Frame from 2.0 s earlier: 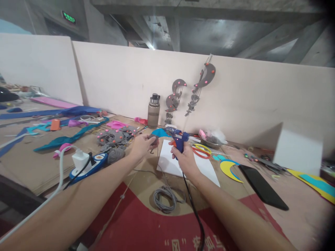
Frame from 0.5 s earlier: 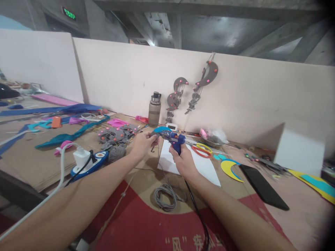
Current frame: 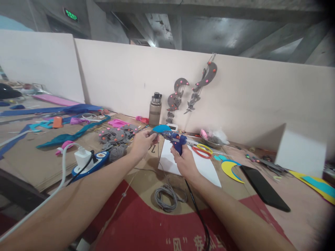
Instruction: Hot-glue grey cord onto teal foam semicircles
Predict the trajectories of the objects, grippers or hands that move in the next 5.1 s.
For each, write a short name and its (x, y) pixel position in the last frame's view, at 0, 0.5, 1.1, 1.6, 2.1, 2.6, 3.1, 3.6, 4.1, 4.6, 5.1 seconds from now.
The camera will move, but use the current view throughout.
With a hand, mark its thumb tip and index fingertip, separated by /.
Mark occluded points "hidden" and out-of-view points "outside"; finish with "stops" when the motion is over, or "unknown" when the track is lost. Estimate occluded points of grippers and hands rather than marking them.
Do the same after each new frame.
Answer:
blue hot glue gun: (176, 142) (178, 141) (180, 149) (189, 151) stops
teal foam crescent, partly wrapped in cord: (160, 130) (160, 128) (166, 131) (173, 134) (175, 136) (176, 138) (176, 138) (177, 138) (177, 138) (176, 139) (180, 138)
left hand: (159, 134)/(159, 136) (157, 132)/(157, 133) (162, 136)/(162, 137) (166, 140)/(167, 141) (170, 141)/(167, 142) (167, 139)/(165, 140) (167, 138)/(164, 140) (166, 139)/(166, 141) (167, 139)/(169, 140) (165, 140)/(166, 141) (173, 146)/(168, 142)
right hand: (173, 147)/(173, 144) (174, 147)/(174, 144) (181, 148)/(186, 152) (167, 146)/(173, 143) (173, 144)/(172, 144) (175, 143)/(173, 145) (177, 143)/(175, 144) (176, 143)/(174, 145) (177, 142)/(175, 145) (173, 144)/(172, 146) (177, 144)/(177, 145)

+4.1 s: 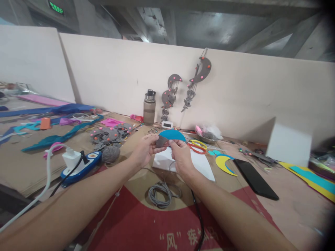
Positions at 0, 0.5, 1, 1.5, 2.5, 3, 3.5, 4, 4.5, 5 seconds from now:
blue hot glue gun: (183, 147) (183, 147) (183, 147) (183, 147) (183, 147) (183, 147) (183, 147) (183, 147) (178, 147) (175, 147)
teal foam crescent, partly wrapped in cord: (171, 135) (169, 136) (174, 134) (159, 132) (159, 134) (158, 133) (151, 129) (143, 125) (135, 123) (135, 121)
loose coil of grey cord: (160, 195) (160, 195) (160, 195) (160, 195) (160, 195) (160, 195) (160, 195) (161, 193) (152, 198) (159, 204)
left hand: (160, 137)/(162, 138) (158, 138)/(159, 138) (167, 143)/(162, 140) (165, 142)/(162, 144) (162, 138)/(159, 142) (161, 138)/(160, 141) (155, 134)/(153, 138) (146, 130)/(142, 130) (139, 128)/(136, 129) (140, 126)/(139, 127)
right hand: (170, 139)/(169, 142) (167, 141)/(166, 143) (171, 141)/(171, 142) (168, 143)/(167, 142) (170, 142)/(170, 137) (171, 141)/(169, 142) (168, 143)/(166, 147) (152, 157)/(148, 159) (162, 140)/(155, 141) (174, 147)/(180, 152)

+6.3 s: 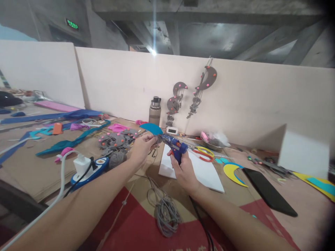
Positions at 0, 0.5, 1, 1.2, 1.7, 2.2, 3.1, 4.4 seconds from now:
blue hot glue gun: (176, 146) (174, 148) (176, 148) (175, 148) (174, 149) (175, 149) (179, 147) (190, 154)
teal foam crescent, partly wrapped in cord: (152, 130) (155, 131) (154, 131) (154, 132) (157, 132) (156, 132) (153, 130) (163, 133)
right hand: (172, 156)/(171, 152) (171, 157)/(170, 154) (172, 158)/(171, 154) (172, 158)/(171, 154) (170, 158)/(171, 154) (171, 158)/(172, 153) (174, 155)/(175, 152) (165, 145)/(166, 145)

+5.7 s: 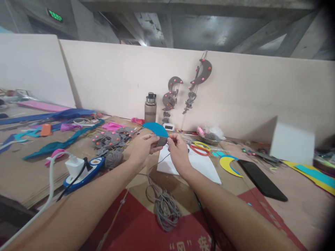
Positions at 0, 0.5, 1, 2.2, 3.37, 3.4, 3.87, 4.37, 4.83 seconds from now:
teal foam crescent, partly wrapped in cord: (157, 131) (160, 130) (156, 130) (158, 129) (170, 136) (170, 136) (169, 136) (159, 133) (158, 133)
left hand: (161, 138)/(158, 139) (162, 137)/(160, 139) (157, 137)/(156, 137) (161, 135)/(160, 137) (165, 141)/(163, 141) (164, 141)/(162, 141) (165, 138)/(164, 140) (153, 134)/(151, 135) (153, 136)/(151, 136)

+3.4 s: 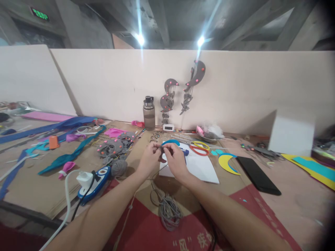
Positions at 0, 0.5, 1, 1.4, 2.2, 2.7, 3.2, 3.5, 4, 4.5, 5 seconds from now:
blue hot glue gun: (184, 152) (184, 152) (184, 152) (181, 154) (181, 136) (170, 149) stops
teal foam crescent, partly wrapped in cord: (169, 143) (168, 143) (158, 140) (158, 140) (159, 142) (158, 141) (160, 143) (160, 143) (159, 142) (158, 141) (156, 140)
left hand: (164, 148)/(162, 148) (164, 147)/(164, 148) (152, 141)/(152, 142) (153, 143)/(151, 143) (154, 144)/(153, 145) (155, 145)/(153, 146) (157, 146)/(155, 147) (158, 146)/(155, 147) (156, 145)/(155, 146) (154, 143)/(154, 144) (153, 142)/(151, 142)
right hand: (166, 148)/(163, 148) (166, 150)/(164, 151) (154, 162)/(153, 165) (181, 154)/(186, 160) (179, 148)/(179, 143) (170, 158)/(168, 154) (170, 157)/(168, 154) (169, 158)/(168, 154) (170, 158)/(169, 154) stops

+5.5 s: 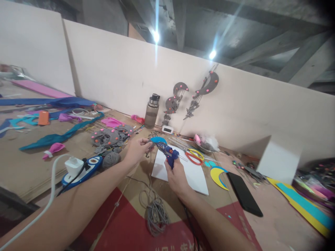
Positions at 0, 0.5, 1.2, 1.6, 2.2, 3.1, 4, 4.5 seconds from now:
blue hot glue gun: (169, 153) (168, 154) (169, 153) (169, 152) (179, 152) (183, 159) stops
teal foam crescent, partly wrapped in cord: (158, 141) (160, 143) (157, 140) (156, 137) (159, 137) (163, 136) (164, 139) (164, 140)
right hand: (167, 161)/(166, 155) (166, 161)/(165, 157) (167, 160)/(167, 155) (167, 161)/(167, 155) (179, 159)/(181, 160) (160, 146)/(159, 145) (162, 145)/(160, 147) (165, 145)/(163, 147)

